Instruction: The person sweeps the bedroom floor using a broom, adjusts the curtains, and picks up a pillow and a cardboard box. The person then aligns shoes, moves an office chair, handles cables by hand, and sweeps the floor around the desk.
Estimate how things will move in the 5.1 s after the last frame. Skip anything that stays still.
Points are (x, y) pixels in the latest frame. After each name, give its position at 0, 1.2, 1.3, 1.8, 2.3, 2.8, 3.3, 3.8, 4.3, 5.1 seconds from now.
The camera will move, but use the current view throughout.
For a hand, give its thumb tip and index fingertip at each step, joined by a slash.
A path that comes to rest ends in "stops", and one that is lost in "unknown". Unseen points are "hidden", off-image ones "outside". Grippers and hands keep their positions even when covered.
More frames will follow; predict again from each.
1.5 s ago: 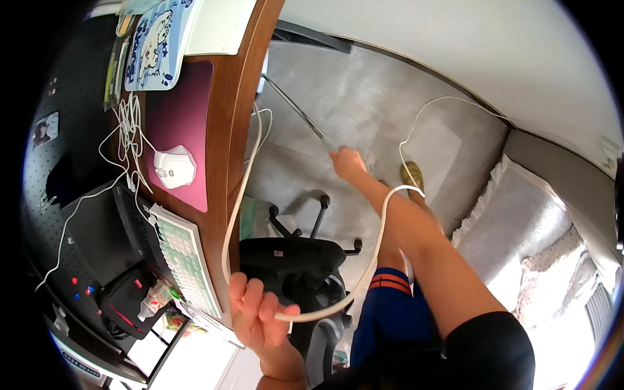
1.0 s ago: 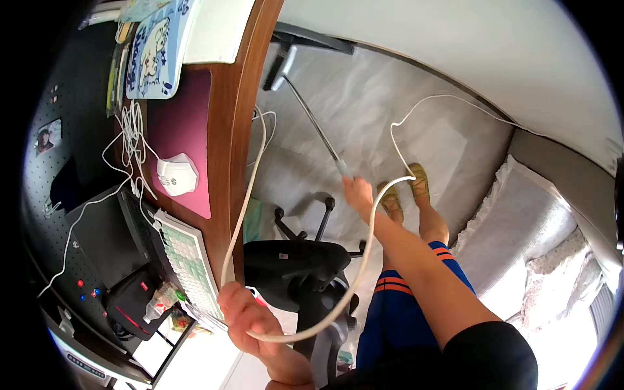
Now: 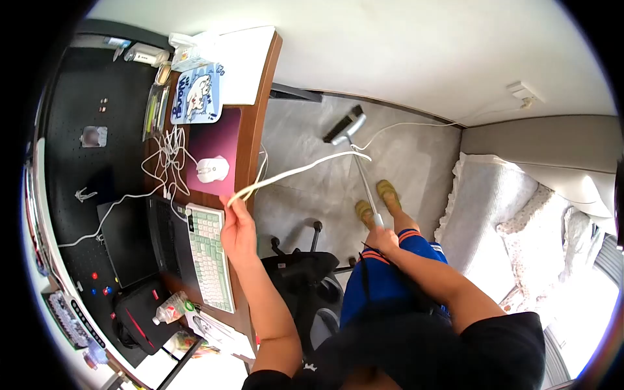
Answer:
long-handled grey broom: (361, 171) (423, 207) (428, 211) (400, 181) (408, 245) (375, 215) (393, 179) (431, 208) (437, 193) (405, 272)
white power strip cable: (307, 167) (325, 120) (351, 105) (340, 72) (345, 86) (319, 63) (328, 80) (347, 83) (334, 91) (322, 105)
left hand: (225, 207)/(221, 197) (179, 181)/(194, 150) (193, 164)/(200, 137) (176, 78)/(182, 58) (188, 64)/(178, 41) (158, 59)/(148, 59) (150, 67)/(147, 58) (155, 64)/(149, 56) (161, 59)/(156, 51) (217, 29)/(218, 16)
right hand: (377, 228)/(382, 235) (457, 258)/(458, 259) (460, 262)/(463, 263) (424, 229)/(425, 231) (398, 306)/(399, 311) (380, 276)/(380, 282) (402, 222)/(404, 227) (420, 257)/(417, 265) (413, 231)/(407, 236) (369, 299)/(359, 300)

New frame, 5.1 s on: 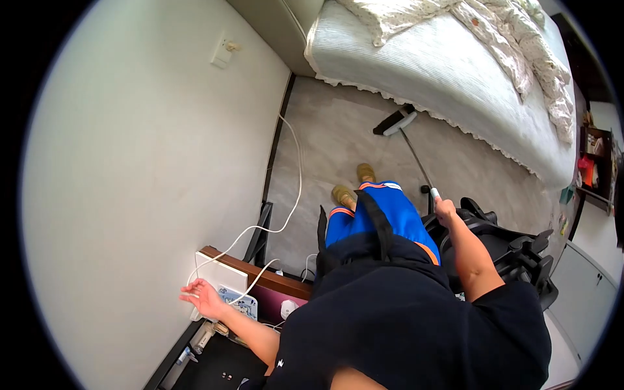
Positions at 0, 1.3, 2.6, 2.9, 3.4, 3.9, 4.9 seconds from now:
long-handled grey broom: (414, 156) (421, 162) (365, 144) (357, 129) (446, 145) (509, 169) (464, 122)
white power strip cable: (252, 227) (244, 206) (356, 201) stops
left hand: (187, 297)/(179, 295) (255, 249)/(254, 248) (317, 210)/(311, 202) (294, 181)/(293, 181) (297, 122)/(297, 122) (370, 83)/(371, 84) (410, 23)/(407, 26)
right hand: (436, 198)/(437, 206) (471, 195)/(479, 206) (426, 171)/(434, 186) (401, 168)/(408, 178) (451, 195)/(451, 205) (494, 186)/(490, 194) (479, 104)/(478, 105)

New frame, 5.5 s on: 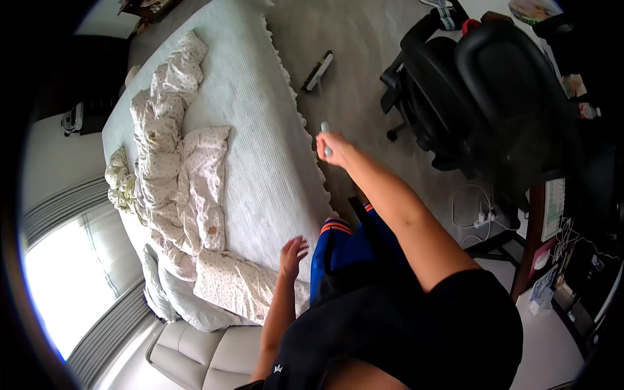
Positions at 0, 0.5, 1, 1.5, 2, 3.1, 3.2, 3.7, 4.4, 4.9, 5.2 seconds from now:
long-handled grey broom: (322, 102) (333, 112) (313, 94) (311, 93) (339, 111) (391, 149) (394, 155) (370, 149) (367, 79) (441, 182) (458, 180)
black office chair: (468, 102) (468, 102) (473, 110) (455, 167) (423, 250) (389, 294) (389, 294) (392, 300) (437, 257) stops
left hand: (297, 240)/(302, 238) (328, 126)/(323, 128) (312, 97)/(306, 99) (303, 93)/(298, 96) (329, 107)/(324, 106) (359, 146)/(358, 152) (363, 153)/(361, 158) (332, 135)/(336, 132) (307, 83)/(325, 74) (422, 177)/(430, 154) (317, 122)/(318, 113)
right hand: (316, 139)/(325, 141) (417, 162)/(451, 134) (515, 172)/(554, 195) (493, 291)/(519, 301) (410, 368)/(431, 377) outside outside outside outside (423, 172)/(416, 170) (442, 168)/(439, 169)

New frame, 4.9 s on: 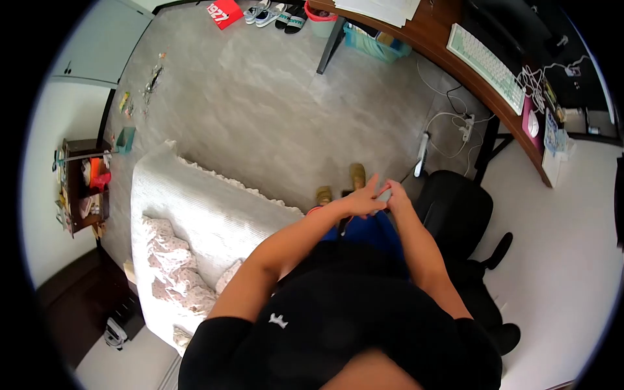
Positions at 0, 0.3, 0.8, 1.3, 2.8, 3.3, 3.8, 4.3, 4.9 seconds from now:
long-handled grey broom: (405, 177) (418, 149) (310, 116) (395, 111) (430, 93) (403, 82) (373, 120) (366, 77) (345, 143)
left hand: (385, 206)/(377, 177) (289, 222)/(284, 213) (309, 264)/(306, 259) (337, 212)/(328, 210) (361, 212)/(352, 208) (360, 213)/(352, 210) (349, 220)/(343, 217) (343, 198)/(346, 198) (340, 193)/(344, 188)
right hand: (388, 176)/(383, 179) (399, 154)/(398, 156) (311, 138)/(317, 136) (398, 130)/(401, 132) (428, 96)/(430, 96) (403, 103)/(404, 104) (382, 160)/(385, 155) (374, 95)/(377, 97) (365, 174)/(366, 167)

